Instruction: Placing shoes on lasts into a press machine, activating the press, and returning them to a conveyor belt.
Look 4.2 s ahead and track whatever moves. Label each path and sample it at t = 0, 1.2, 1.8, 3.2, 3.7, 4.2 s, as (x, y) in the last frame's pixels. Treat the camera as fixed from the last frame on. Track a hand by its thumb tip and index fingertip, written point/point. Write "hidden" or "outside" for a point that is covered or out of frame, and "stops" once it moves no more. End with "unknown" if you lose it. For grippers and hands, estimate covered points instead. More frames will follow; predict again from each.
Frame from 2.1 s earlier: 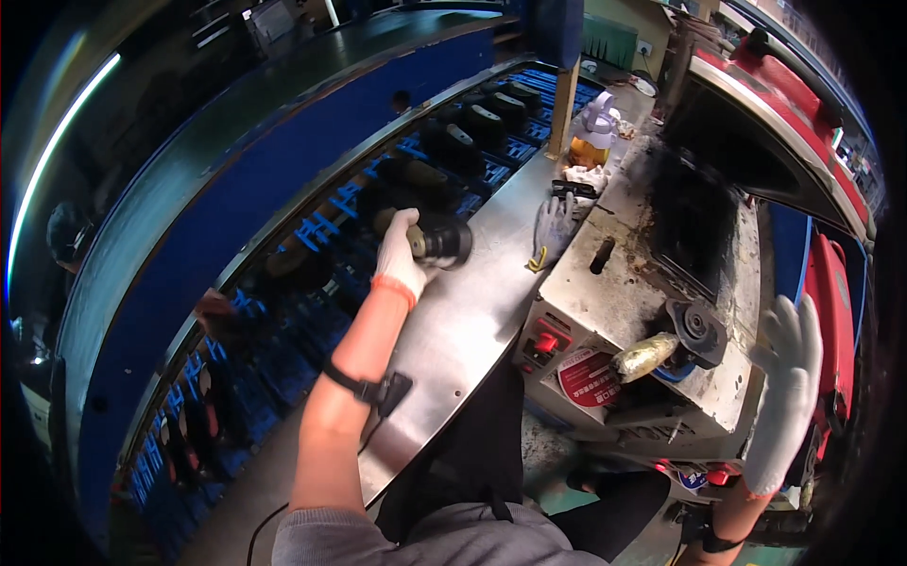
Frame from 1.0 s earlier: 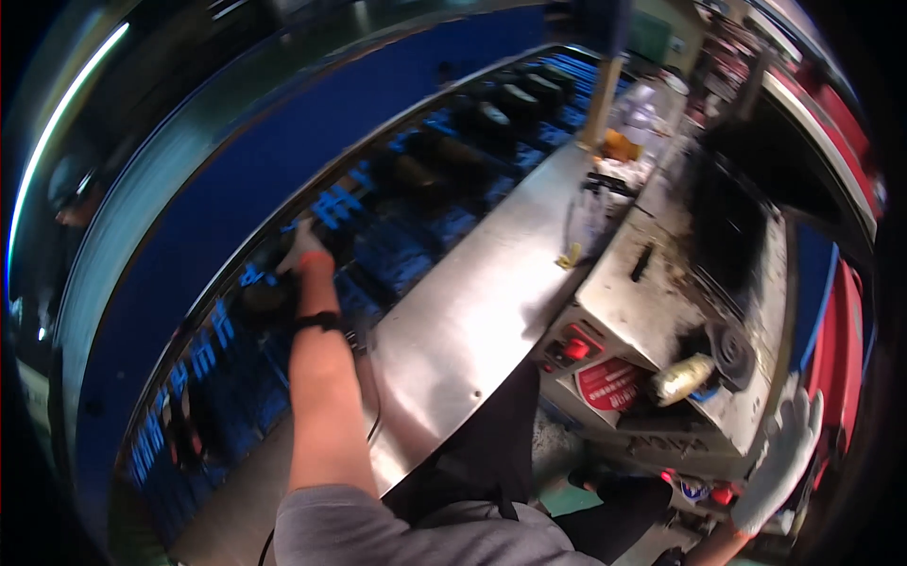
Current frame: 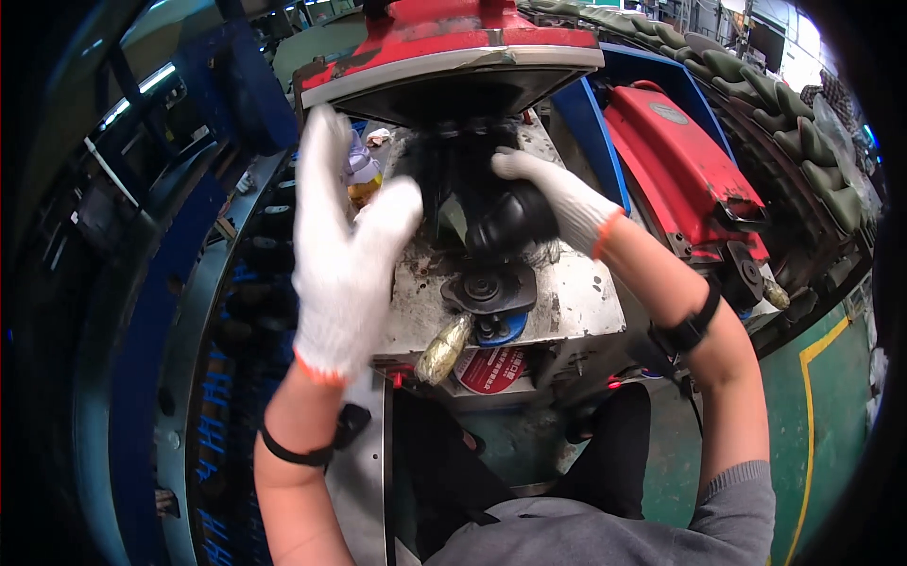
black shoe on a last: hidden hidden hidden (658, 163) (710, 217) (313, 387)
red press lid with black handle: (451, 57) (467, 167) (471, 169) (458, 166) stops
red press lid with black handle: (685, 167) (685, 167) (685, 167) (738, 58) (711, 62) (711, 62)
press latch with tape-wrapped lever: (468, 318) (466, 319) (490, 295) stops
left hand: (374, 186)/(328, 108) (522, 224)/(492, 233) (509, 220)/(488, 208) (726, 37)/(712, 9) (718, 212)/(629, 154) (317, 417)/(324, 388)
right hand: (488, 159)/(470, 171) (458, 375)/(435, 370) (618, 314)/(585, 304) (665, 202)/(675, 160) (754, 210)/(718, 203) (547, 441)/(514, 317)

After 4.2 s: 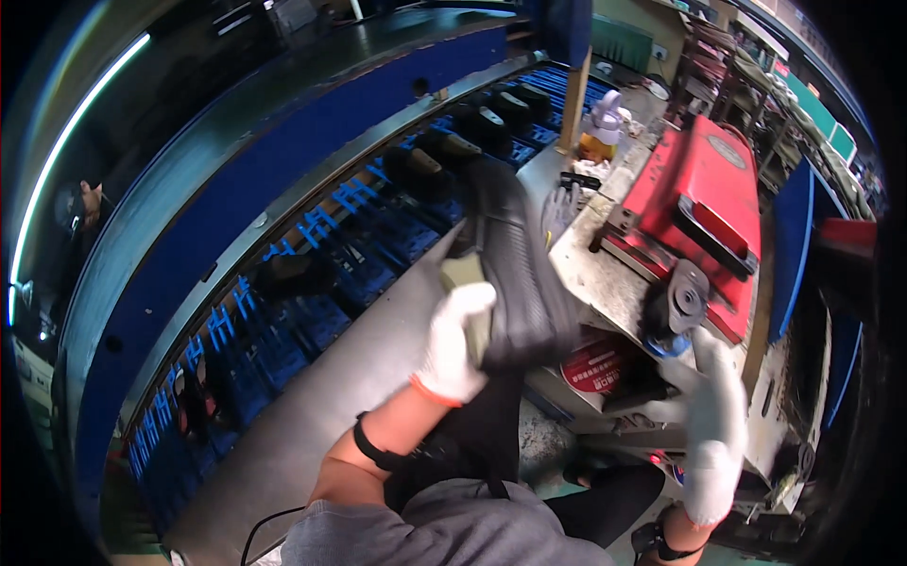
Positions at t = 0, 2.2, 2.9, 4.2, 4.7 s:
black shoe on a last: (298, 276) (628, 285) (839, 361) hidden hidden
left hand: (492, 297)/(508, 278) (473, 321)/(512, 271) unknown
right hand: (716, 445)/(708, 344) (615, 424)/(674, 318) (821, 341)/(831, 330) (776, 497)/(792, 483) (807, 471)/(821, 458)

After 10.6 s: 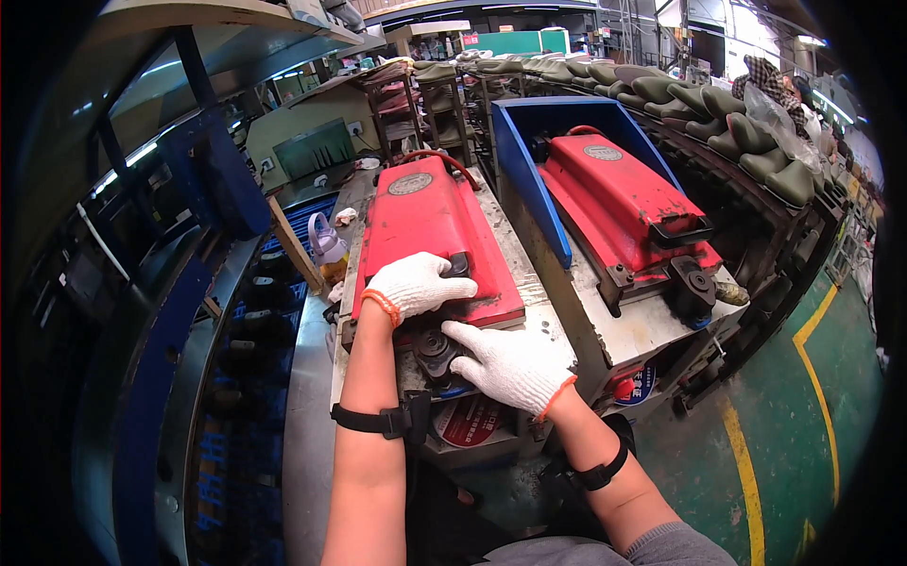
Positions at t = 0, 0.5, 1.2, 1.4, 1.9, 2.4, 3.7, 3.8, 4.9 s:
press latch with tape-wrapped lever: (452, 352) (452, 351) (452, 352) (452, 352) (452, 352) hidden (452, 352) (454, 352) (427, 368)
left hand: (474, 289)/(445, 296) (473, 290)/(446, 296) (473, 289)/(444, 297) (473, 289)/(444, 296) (474, 289)/(445, 296) (474, 289)/(443, 296) (472, 289)/(445, 296) (474, 288)/(445, 296) (453, 291)/(435, 281)

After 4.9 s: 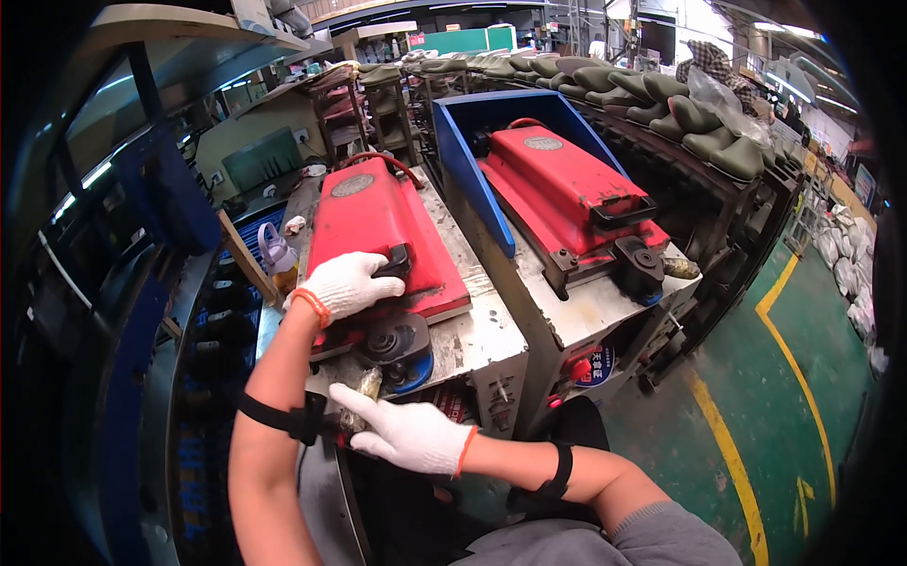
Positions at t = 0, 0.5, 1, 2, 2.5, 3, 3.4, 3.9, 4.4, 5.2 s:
black shoe on a last: hidden (374, 267) (301, 342) (227, 430) (210, 434) (202, 439) (202, 439) hidden hidden hidden
black shoe on a last: hidden hidden hidden (202, 531) (202, 531) (206, 543) (208, 524) (283, 353) (372, 259) hidden
red press lid with black handle: (376, 238) (379, 179) (391, 114) (391, 114) (391, 114) (391, 114) (391, 114) (391, 114) (391, 114) (390, 232)
left hand: (398, 287)/(380, 280) (352, 165)/(340, 130) (334, 252)/(295, 196) (205, 414)/(209, 414) (203, 435)/(196, 457) (196, 537)/(197, 552) (226, 559)/(213, 533) (271, 384)/(281, 342) (230, 197)/(198, 153) (376, 229)/(362, 237)
right hand: (361, 442)/(342, 386) (419, 276)/(418, 253) (369, 276)/(360, 242) (373, 259)/(374, 226) (404, 256)/(401, 234) (412, 275)/(406, 259) (373, 304)/(362, 285) (295, 318)/(293, 317) (351, 251)/(374, 227) (420, 419)/(415, 420)

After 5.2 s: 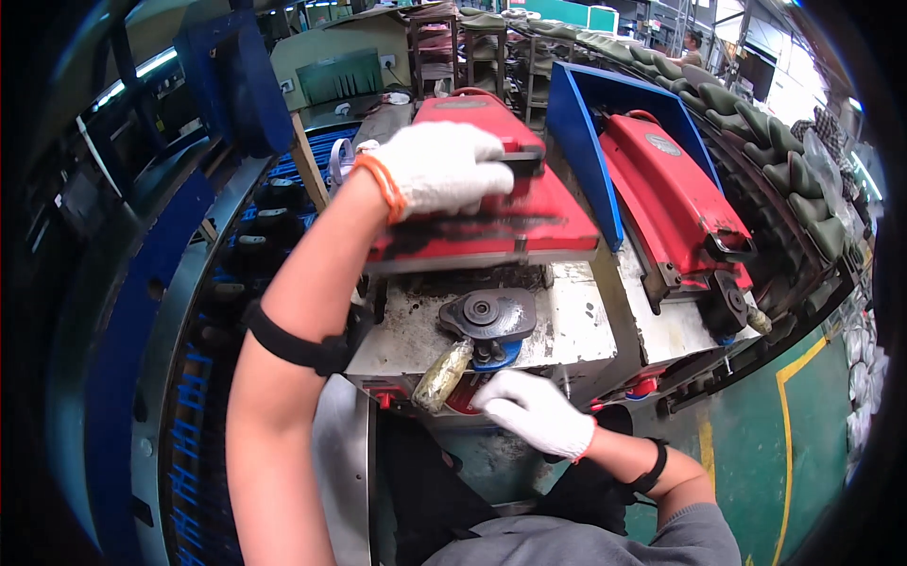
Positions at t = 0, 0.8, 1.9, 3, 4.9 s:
black shoe on a last: hidden hidden (707, 247) (659, 246) hidden
red press lid with black handle: (482, 184) (465, 193) (448, 190) stops
red press lid with black handle: (673, 191) (673, 191) (715, 162) (693, 94) (693, 94)
press latch with tape-wrapped lever: (740, 307) (740, 307) (733, 311) hidden (723, 326)
left hand: (506, 183)/(479, 185) (500, 243)/(478, 246) (699, 212)/(711, 172) (635, 309)/(603, 256) (224, 516)/(197, 509)
right hand: (487, 404)/(477, 403) (625, 326)/(606, 310) (715, 330)/(723, 305) (728, 267)/(687, 253) (575, 342)/(556, 306)

